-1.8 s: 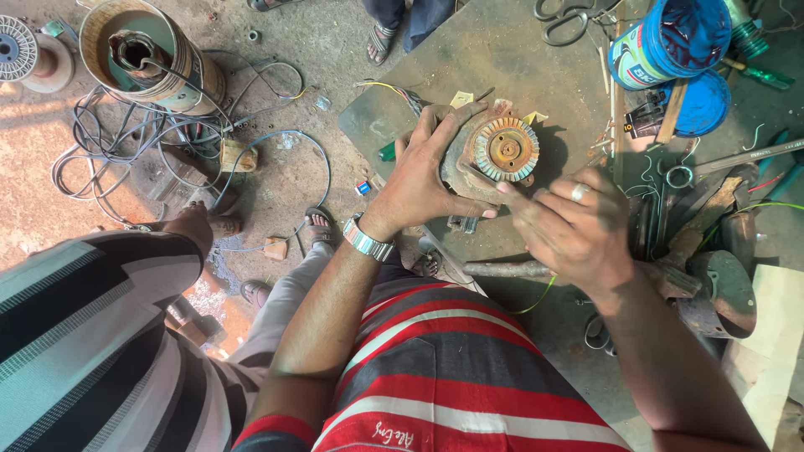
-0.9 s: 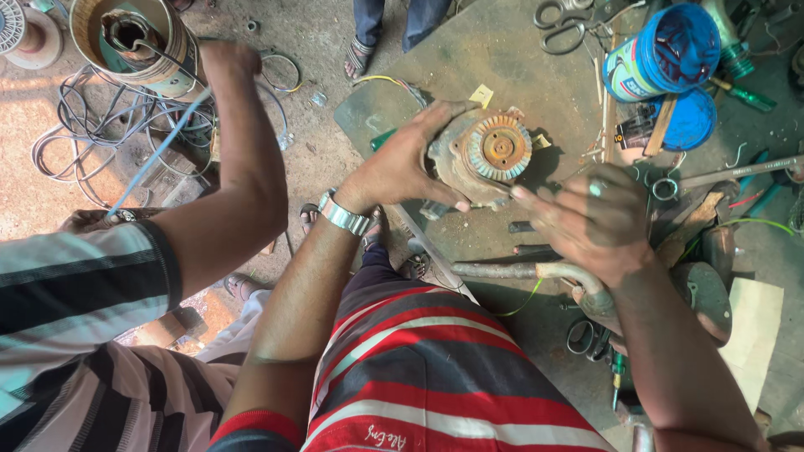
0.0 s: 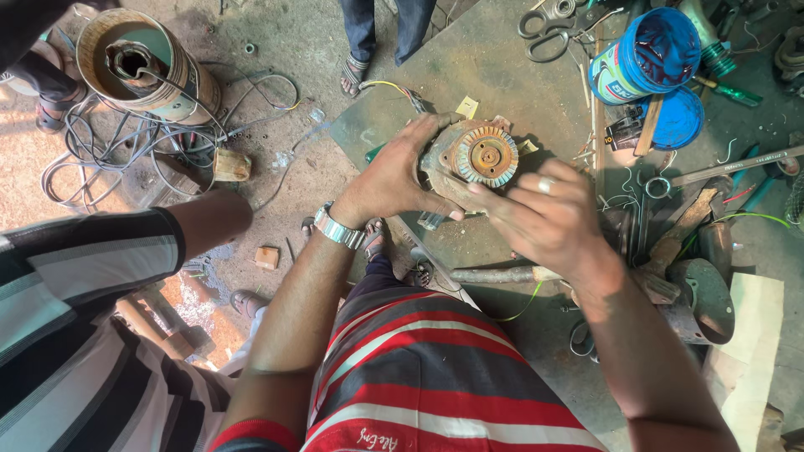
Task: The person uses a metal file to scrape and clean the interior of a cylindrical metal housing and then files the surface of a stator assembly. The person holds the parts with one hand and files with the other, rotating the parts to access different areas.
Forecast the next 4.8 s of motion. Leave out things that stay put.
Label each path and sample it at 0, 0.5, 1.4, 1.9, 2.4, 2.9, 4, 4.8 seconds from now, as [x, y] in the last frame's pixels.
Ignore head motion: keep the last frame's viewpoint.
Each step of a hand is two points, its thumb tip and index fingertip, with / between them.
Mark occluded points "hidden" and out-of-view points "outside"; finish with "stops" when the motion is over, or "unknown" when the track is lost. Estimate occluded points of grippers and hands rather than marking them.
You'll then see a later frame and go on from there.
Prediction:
flat metal file: [460, 182] [484, 194] [481, 199] [475, 200] [455, 172] [461, 180] [462, 184] [478, 202]
left hand: [456, 222]/[455, 116] [464, 222]/[442, 122] [461, 227]/[446, 107] [464, 221]/[446, 103] [462, 224]/[432, 115] stops
right hand: [495, 213]/[477, 187] [498, 220]/[483, 189] [512, 236]/[501, 209] [492, 228]/[477, 191] [479, 221]/[469, 183] [474, 218]/[471, 182] [484, 217]/[476, 186] [493, 219]/[480, 192]

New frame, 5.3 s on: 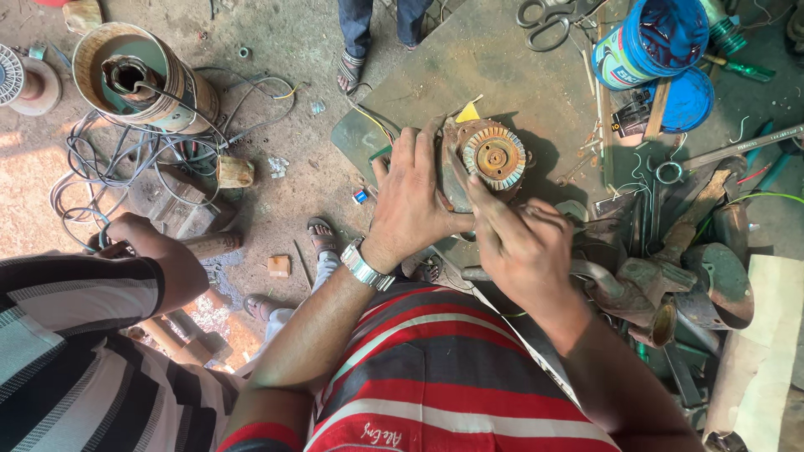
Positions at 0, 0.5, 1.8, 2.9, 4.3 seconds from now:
flat metal file: [462, 173] [508, 237] [460, 166] [527, 216] [478, 192]
left hand: [485, 225]/[435, 115] [427, 132]/[428, 90] [444, 131]/[454, 96] [432, 128]/[439, 111] [433, 141]/[437, 121]
right hand: [481, 210]/[471, 178] [522, 257]/[530, 219] [486, 217]/[474, 182] [535, 238]/[543, 211] [491, 213]/[479, 184]

